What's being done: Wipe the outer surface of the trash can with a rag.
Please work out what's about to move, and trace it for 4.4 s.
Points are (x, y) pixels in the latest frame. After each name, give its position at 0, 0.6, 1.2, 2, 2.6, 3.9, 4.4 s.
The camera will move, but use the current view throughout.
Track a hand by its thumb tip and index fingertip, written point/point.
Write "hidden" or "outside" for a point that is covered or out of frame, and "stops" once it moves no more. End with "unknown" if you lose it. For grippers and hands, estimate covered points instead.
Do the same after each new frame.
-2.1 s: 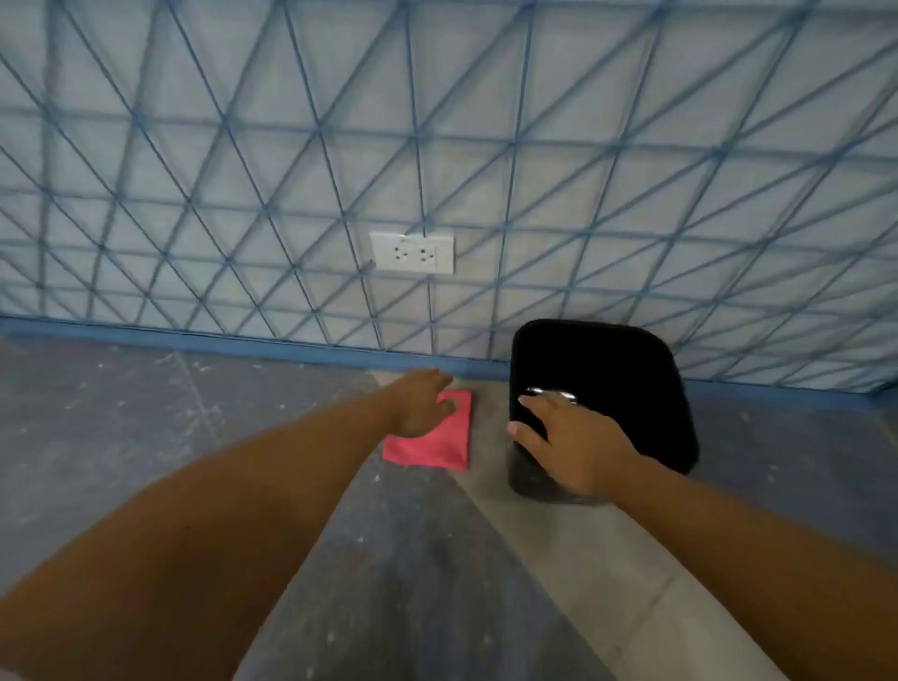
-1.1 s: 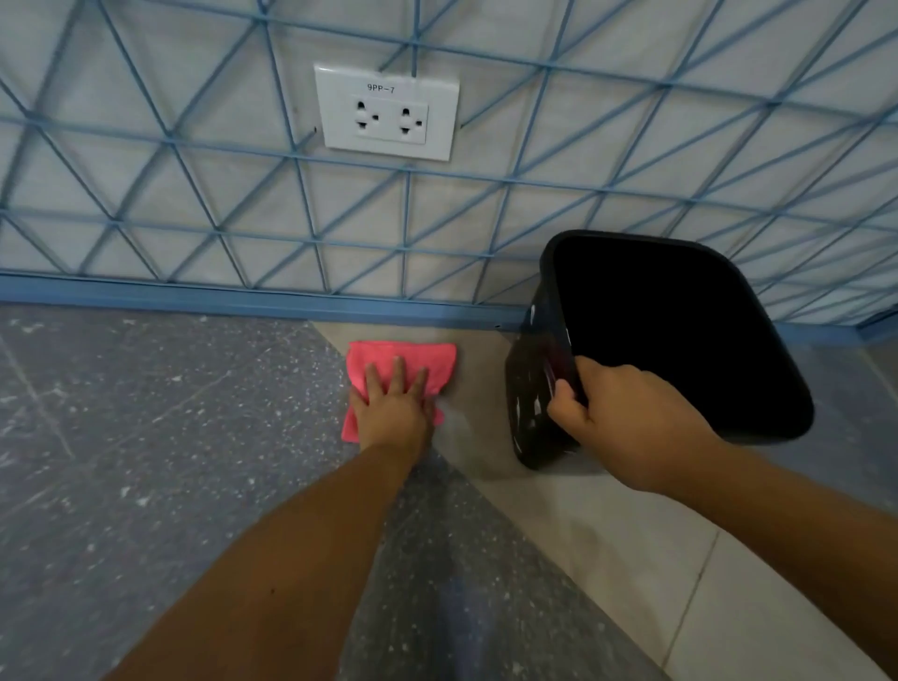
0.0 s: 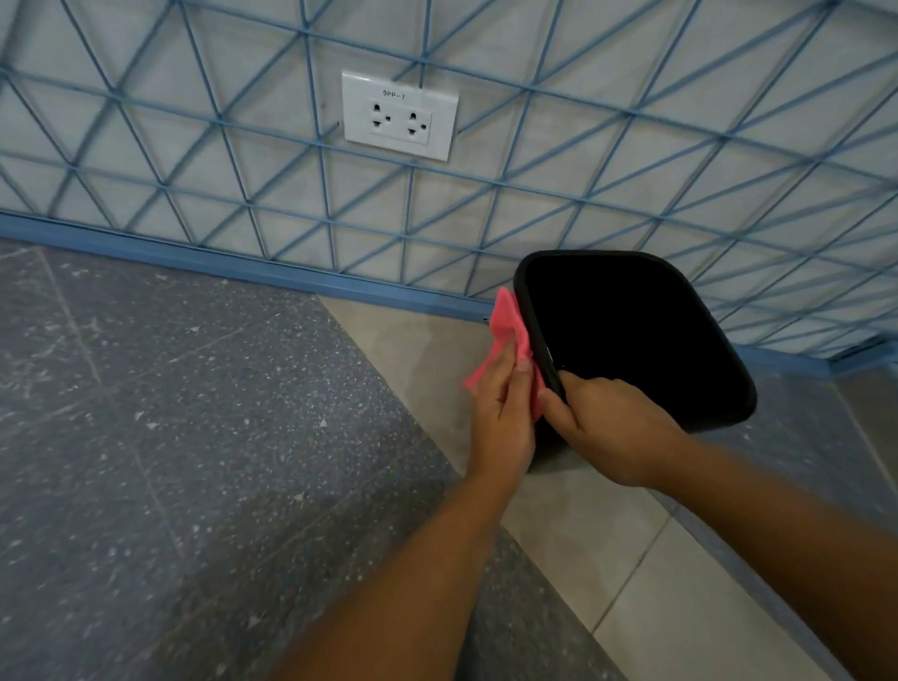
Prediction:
pink rag: (507, 344) (500, 319) (495, 328) (494, 365) (495, 359) (504, 326) (503, 342)
left hand: (539, 349)/(526, 331) (523, 337)/(520, 323) (510, 371)/(514, 343) (499, 375)/(513, 357) (499, 369)/(507, 350) (512, 332)/(490, 308) (510, 353)/(506, 317)
right hand: (533, 387)/(546, 405) (523, 378)/(544, 404) (516, 380)/(546, 408) (518, 382)/(550, 412) (517, 380)/(547, 409) (522, 380)/(552, 411) (523, 385)/(552, 413)

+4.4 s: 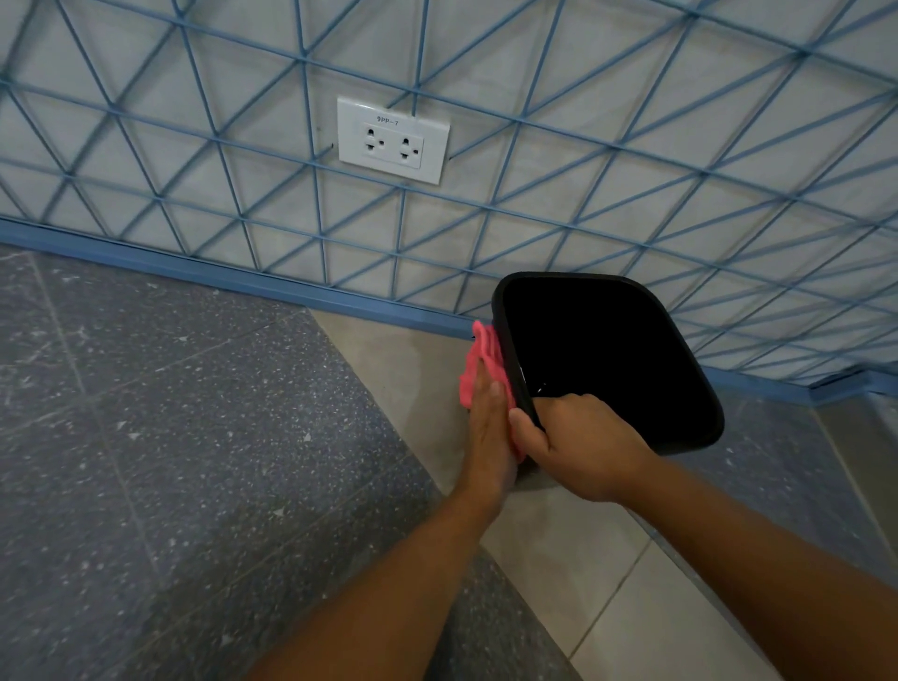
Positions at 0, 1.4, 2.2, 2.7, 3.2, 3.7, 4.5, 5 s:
pink rag: (484, 365) (472, 340) (468, 352) (473, 340) (471, 334) (472, 336) (475, 337) (474, 350)
left hand: (494, 373)/(491, 337) (496, 341)/(481, 321) (483, 341)/(475, 331) (488, 334)/(490, 323) (487, 337)/(481, 325) (491, 322)/(483, 314) (481, 319)/(487, 301) (496, 331)/(471, 317)
right hand: (504, 406)/(532, 434) (491, 408)/(519, 431) (491, 403)/(518, 430) stops

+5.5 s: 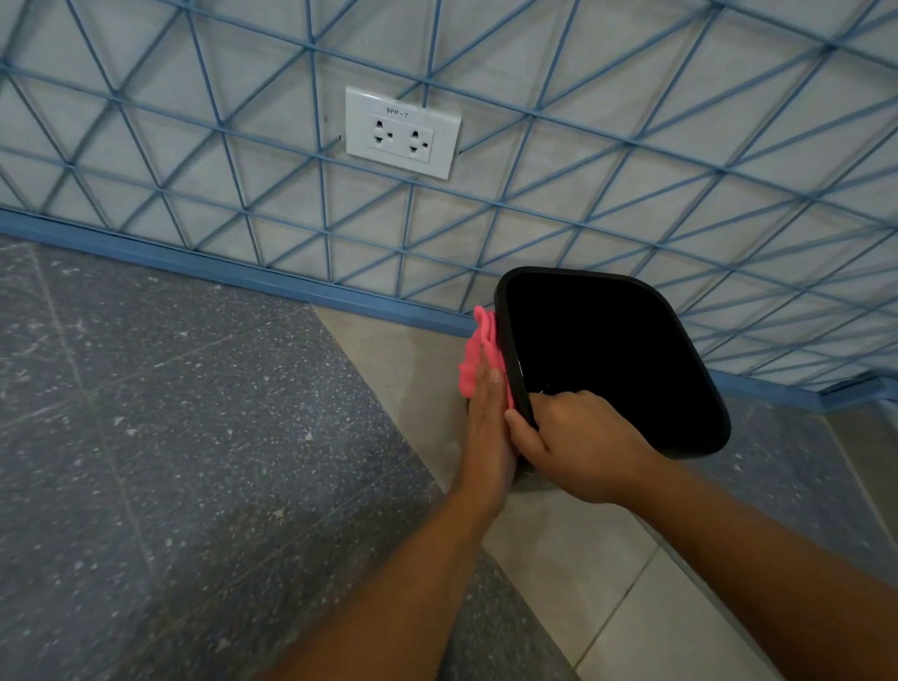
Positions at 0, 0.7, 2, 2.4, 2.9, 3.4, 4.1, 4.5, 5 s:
pink rag: (483, 354) (486, 388) (481, 347) (477, 336) (480, 339) (479, 351) (469, 381) (456, 387) (459, 424)
black trash can: (603, 371) (602, 370) (604, 373) (599, 369) (603, 370) (602, 369) (563, 360) (564, 362) (571, 371)
left hand: (496, 362)/(500, 329) (505, 385)/(502, 374) (499, 334)/(493, 321) (486, 338)/(503, 329) (492, 329)/(491, 321) (503, 346)/(487, 338) (469, 354)/(476, 336) (469, 359)/(454, 347) (471, 408)/(462, 380)
right hand: (500, 406)/(525, 428) (501, 405)/(530, 429) (501, 409)/(539, 440) (502, 412)/(538, 437) (504, 413)/(538, 437) (503, 411)/(532, 432) (505, 419)/(535, 443) (507, 427)/(541, 451) (507, 430)/(540, 454)

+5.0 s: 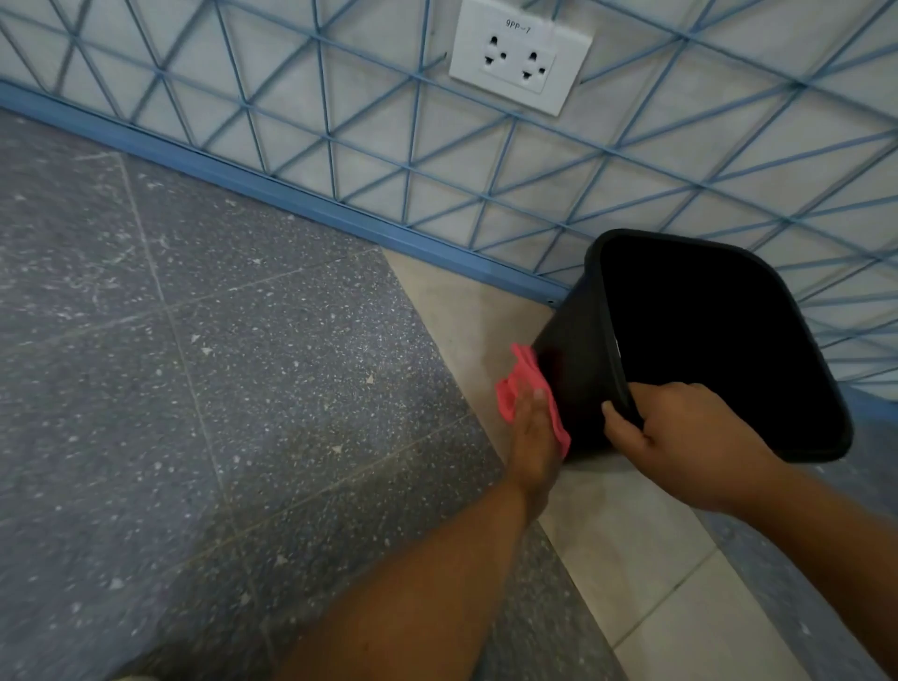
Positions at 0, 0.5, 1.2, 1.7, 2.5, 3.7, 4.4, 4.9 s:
pink rag: (528, 390) (542, 393) (535, 386) (551, 367) (531, 378) (540, 366) (531, 394) (547, 362)
black trash can: (686, 351) (694, 354) (700, 358) (713, 359) (703, 357) (702, 352) (694, 352) (704, 350)
left hand: (545, 375)/(536, 345) (563, 382)/(556, 360) (547, 373)/(547, 348) (571, 363)/(573, 346) (545, 368)/(544, 338) (557, 362)/(561, 339) (561, 375)/(539, 348) (581, 355)/(563, 323)

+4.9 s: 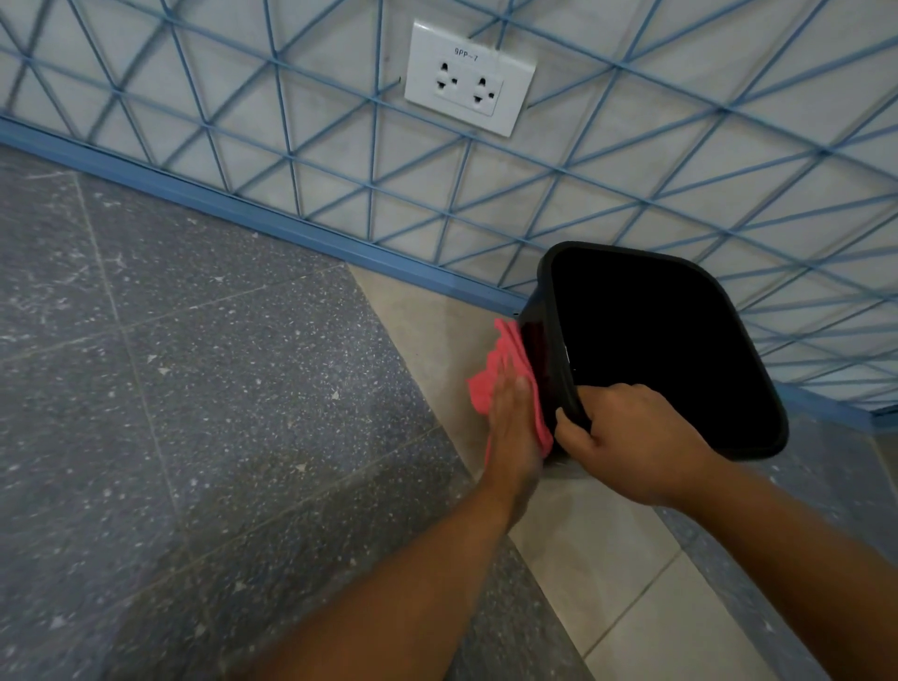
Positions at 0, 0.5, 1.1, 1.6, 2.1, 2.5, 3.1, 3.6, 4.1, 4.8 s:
pink rag: (508, 372) (500, 343) (493, 352) (497, 344) (509, 334) (516, 341) (501, 345) (503, 348) (498, 341) (421, 373)
black trash can: (647, 355) (641, 359) (637, 356) (640, 356) (642, 358) (647, 359) (641, 360) (638, 364) (627, 363) (630, 368)
left hand: (539, 364)/(523, 334) (523, 321)/(516, 327) (511, 314)/(510, 330) (498, 330)/(495, 312) (520, 318)/(511, 298) (533, 334)/(539, 328) (526, 318)/(531, 318) (507, 340)/(520, 329) (521, 307)/(530, 327) (409, 355)/(435, 349)
right hand: (548, 408)/(585, 436) (546, 406)/(585, 434) (542, 410)/(582, 437) (540, 409)/(576, 437) (543, 408)/(580, 433) (544, 407)/(583, 431) (540, 406)/(581, 430) (535, 406)/(574, 433) (533, 399)/(572, 434) (538, 384)/(572, 418)

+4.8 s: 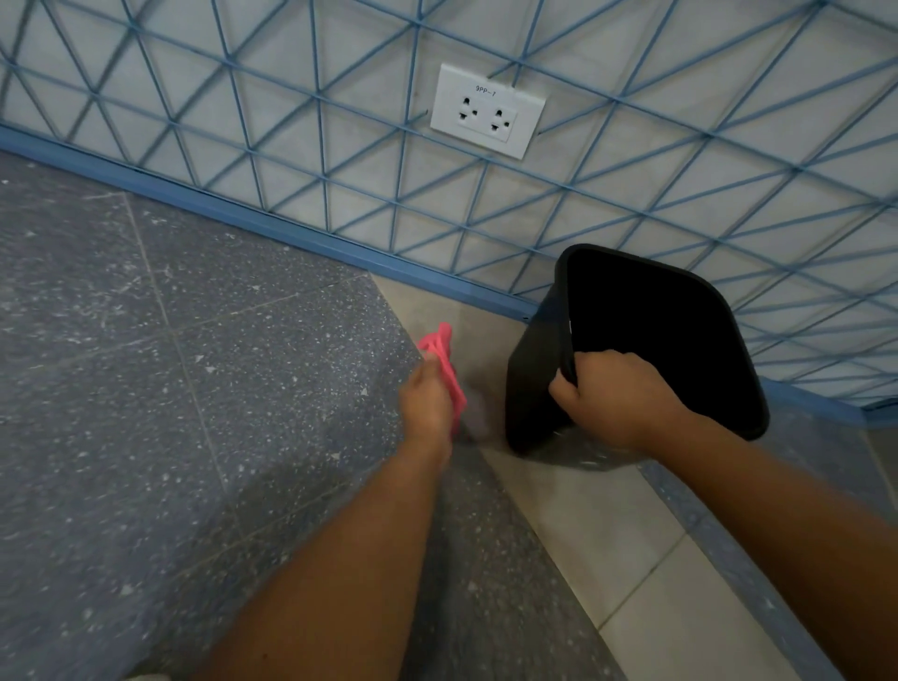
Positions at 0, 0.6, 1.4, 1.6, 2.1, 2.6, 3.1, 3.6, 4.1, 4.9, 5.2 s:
pink rag: (445, 368) (451, 348) (542, 321) (544, 335) (536, 344) (536, 351) (535, 359) (539, 357) (540, 360) (533, 348) (532, 352)
black trash can: (634, 354) (605, 373) (656, 373) (661, 371) (661, 379) (665, 380) (663, 382) (665, 385) (666, 382) (659, 374) (658, 372)
left hand: (435, 352)/(457, 347) (442, 325)/(462, 311) (544, 295)/(550, 304) (544, 313)/(558, 316) (550, 334)/(542, 316) (545, 342)/(533, 334) (539, 347)/(535, 340) (545, 348)/(544, 340) (549, 364)/(537, 345) (553, 346)/(540, 337) (548, 351)/(536, 339)
right hand: (554, 370)/(585, 399) (547, 288)/(538, 302) (559, 357)/(570, 377) (570, 375)/(573, 391) (558, 364)/(548, 372) (564, 367)/(560, 393) (564, 368)/(561, 394) (564, 370)/(564, 399) (566, 368)/(568, 402) (561, 358)/(564, 390) (562, 358)/(567, 390)

